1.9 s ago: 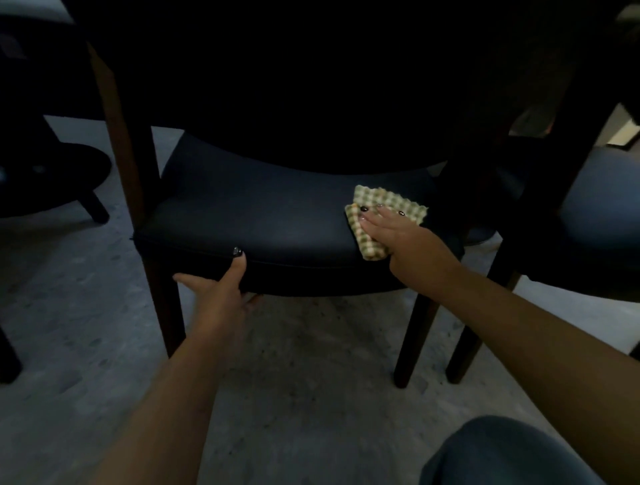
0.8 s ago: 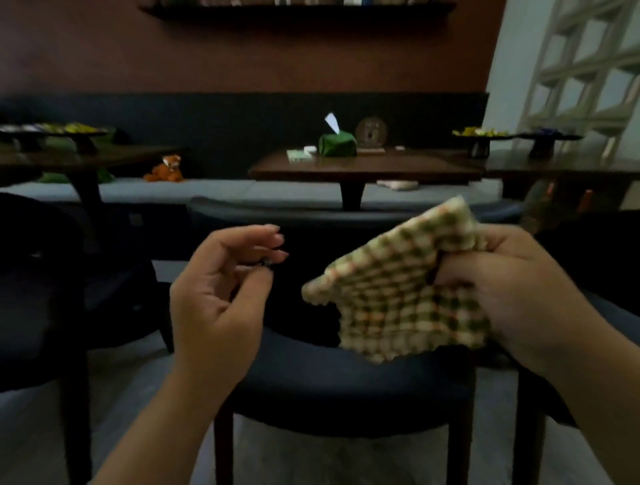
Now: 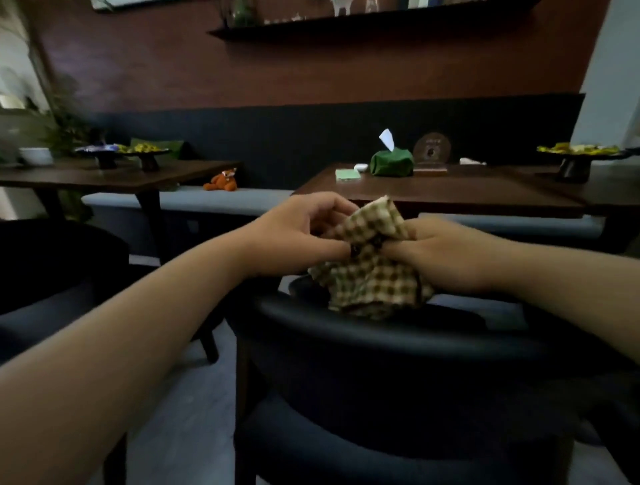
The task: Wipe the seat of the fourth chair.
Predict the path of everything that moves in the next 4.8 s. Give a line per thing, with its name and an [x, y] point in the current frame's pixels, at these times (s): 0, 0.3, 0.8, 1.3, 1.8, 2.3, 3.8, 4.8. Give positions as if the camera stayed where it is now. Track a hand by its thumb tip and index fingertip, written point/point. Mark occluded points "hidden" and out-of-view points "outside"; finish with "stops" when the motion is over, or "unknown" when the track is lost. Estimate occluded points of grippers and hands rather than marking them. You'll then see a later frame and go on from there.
green and cream checkered cloth: [370, 260] [376, 258] [372, 259] [413, 300] [373, 290] [322, 294] [335, 327] [385, 290]
left hand: [350, 249]/[363, 221] [348, 242]/[348, 242] [344, 231]/[344, 230] [315, 259]/[314, 255] [300, 277]/[300, 262] [286, 295]/[281, 294] [291, 294]/[289, 295] [331, 348]/[326, 314]
right hand: [372, 244]/[369, 266] [383, 240]/[373, 247] [384, 273]/[380, 266] [409, 305]/[397, 292] [369, 292]/[363, 285] [316, 303]/[311, 290] [345, 349]/[324, 327] [387, 298]/[380, 286]

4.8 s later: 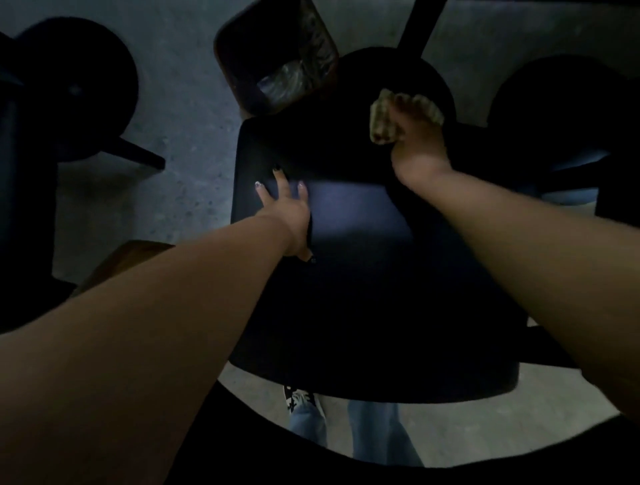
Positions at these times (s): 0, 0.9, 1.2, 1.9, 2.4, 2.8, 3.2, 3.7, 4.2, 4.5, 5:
green and cream checkered cloth: [400, 116] [358, 317] [371, 340] [409, 164] [396, 241] [394, 276] [391, 329] [439, 317] [513, 213] [494, 117] [458, 233]
left hand: [315, 258]/[298, 180] [301, 258]/[300, 180] [304, 257]/[300, 180] [302, 258]/[301, 181] [309, 259]/[297, 181] [326, 309]/[353, 238] [319, 325]/[339, 250] [404, 350]/[429, 295] [516, 223]/[499, 214] [469, 134]/[472, 97] [441, 260]/[483, 229]
right hand: [402, 141]/[391, 102] [365, 349]/[339, 306] [385, 339]/[368, 349] [407, 184]/[396, 147] [393, 278]/[381, 230] [387, 306]/[375, 266] [385, 358]/[376, 332] [453, 323]/[423, 315] [582, 209]/[575, 172] [556, 239]/[534, 215] [588, 231]/[579, 226]

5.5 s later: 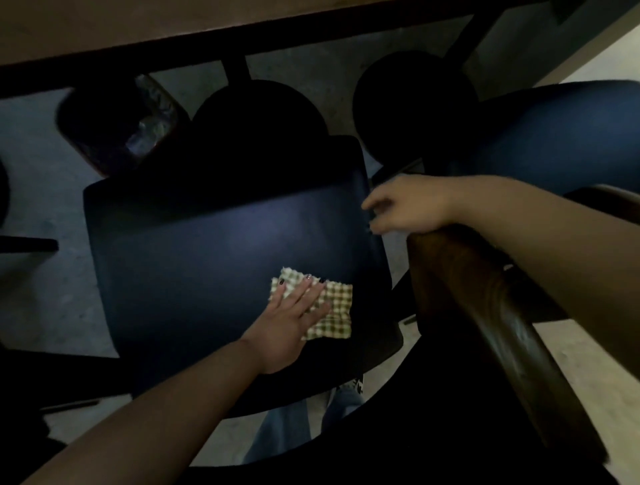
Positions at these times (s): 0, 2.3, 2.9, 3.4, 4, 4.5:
green and cream checkered cloth: [314, 304] [231, 344] [129, 188] [257, 206] [257, 227] [272, 303]
left hand: [300, 329]/[329, 292] [203, 358]/[240, 362] [162, 192]/[139, 159] [272, 235]/[280, 195] [248, 249]/[256, 214] [249, 318]/[261, 306]
right hand: [367, 228]/[359, 204] [404, 236]/[391, 243] [291, 191]/[286, 196] [300, 239]/[271, 188] [281, 247]/[273, 215] [293, 322]/[289, 311]

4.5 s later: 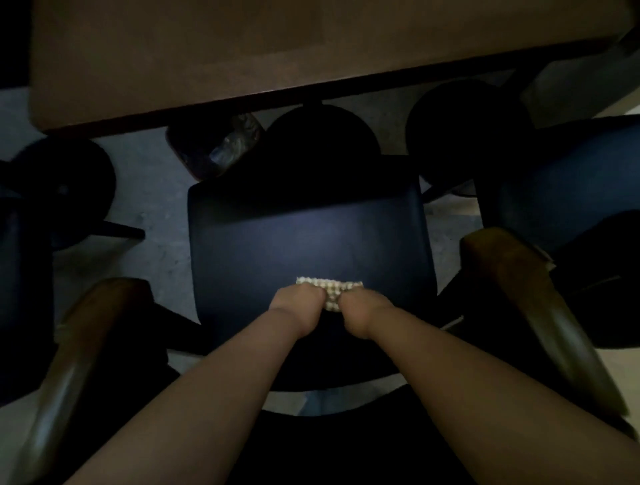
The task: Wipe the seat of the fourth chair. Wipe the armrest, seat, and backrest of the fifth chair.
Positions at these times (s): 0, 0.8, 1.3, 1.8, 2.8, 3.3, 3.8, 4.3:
green and cream checkered cloth: [330, 293] hidden hidden hidden hidden hidden hidden outside

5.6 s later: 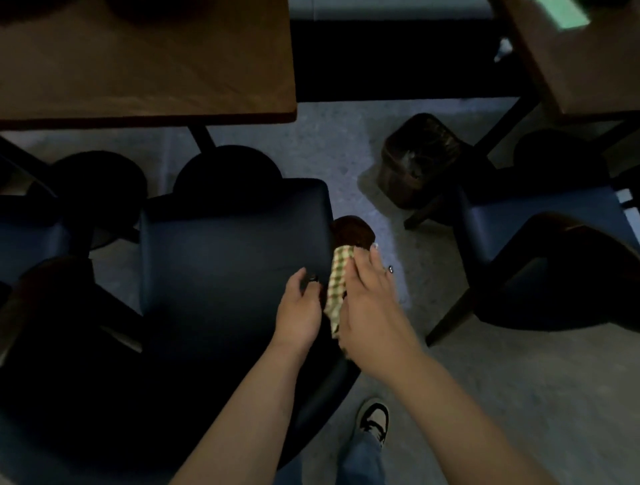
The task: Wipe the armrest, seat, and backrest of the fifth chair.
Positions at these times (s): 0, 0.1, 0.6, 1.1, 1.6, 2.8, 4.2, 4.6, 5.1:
green and cream checkered cloth: [343, 288] [343, 271] [339, 268] [343, 233] [367, 231] [365, 257] [335, 320] [278, 401] [319, 356]
left hand: [313, 279]/[305, 266] [318, 281]/[308, 263] [328, 284]/[332, 275] [328, 285]/[325, 272] [351, 215]/[333, 227] [365, 213]/[339, 221] [306, 378]/[309, 349] [252, 391]/[263, 385] [251, 430]/[266, 384]
right hand: [338, 306]/[350, 248] [341, 284]/[352, 231] [335, 263]/[336, 235] [342, 216]/[340, 227] [368, 221]/[354, 217] [362, 265]/[341, 269] [341, 315]/[343, 303] [285, 398]/[297, 381] [331, 363]/[337, 340]

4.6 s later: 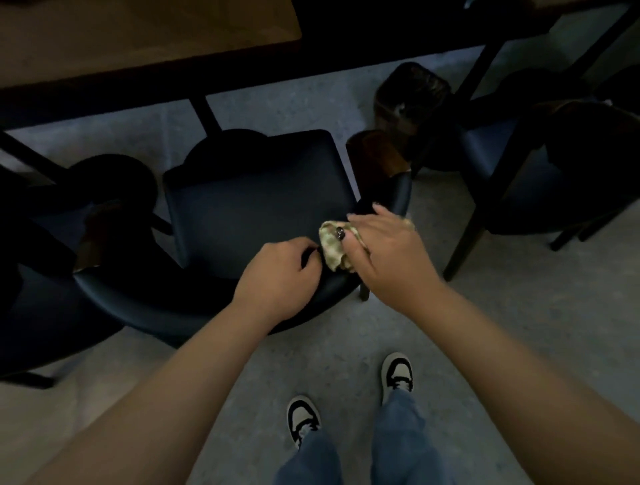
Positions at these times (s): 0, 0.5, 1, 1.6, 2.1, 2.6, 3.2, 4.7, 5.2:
green and cream checkered cloth: [341, 244] [366, 214] [380, 187] [331, 255] [181, 311] [91, 267] [127, 281] [181, 271] [183, 266]
left hand: [316, 246]/[322, 249] [324, 266]/[324, 247] [326, 266]/[327, 248] [218, 282]/[229, 275] [121, 231]/[115, 217] [57, 217]/[82, 205] [104, 230]/[90, 214] [103, 234]/[78, 214] [103, 235]/[76, 214]
right hand: [349, 229]/[352, 233] [379, 209]/[378, 200] [387, 173]/[388, 184] [331, 252]/[341, 256] [166, 316]/[168, 310] [94, 263]/[101, 272] [135, 271]/[141, 277] [185, 258]/[161, 271] [189, 272]/[188, 278]

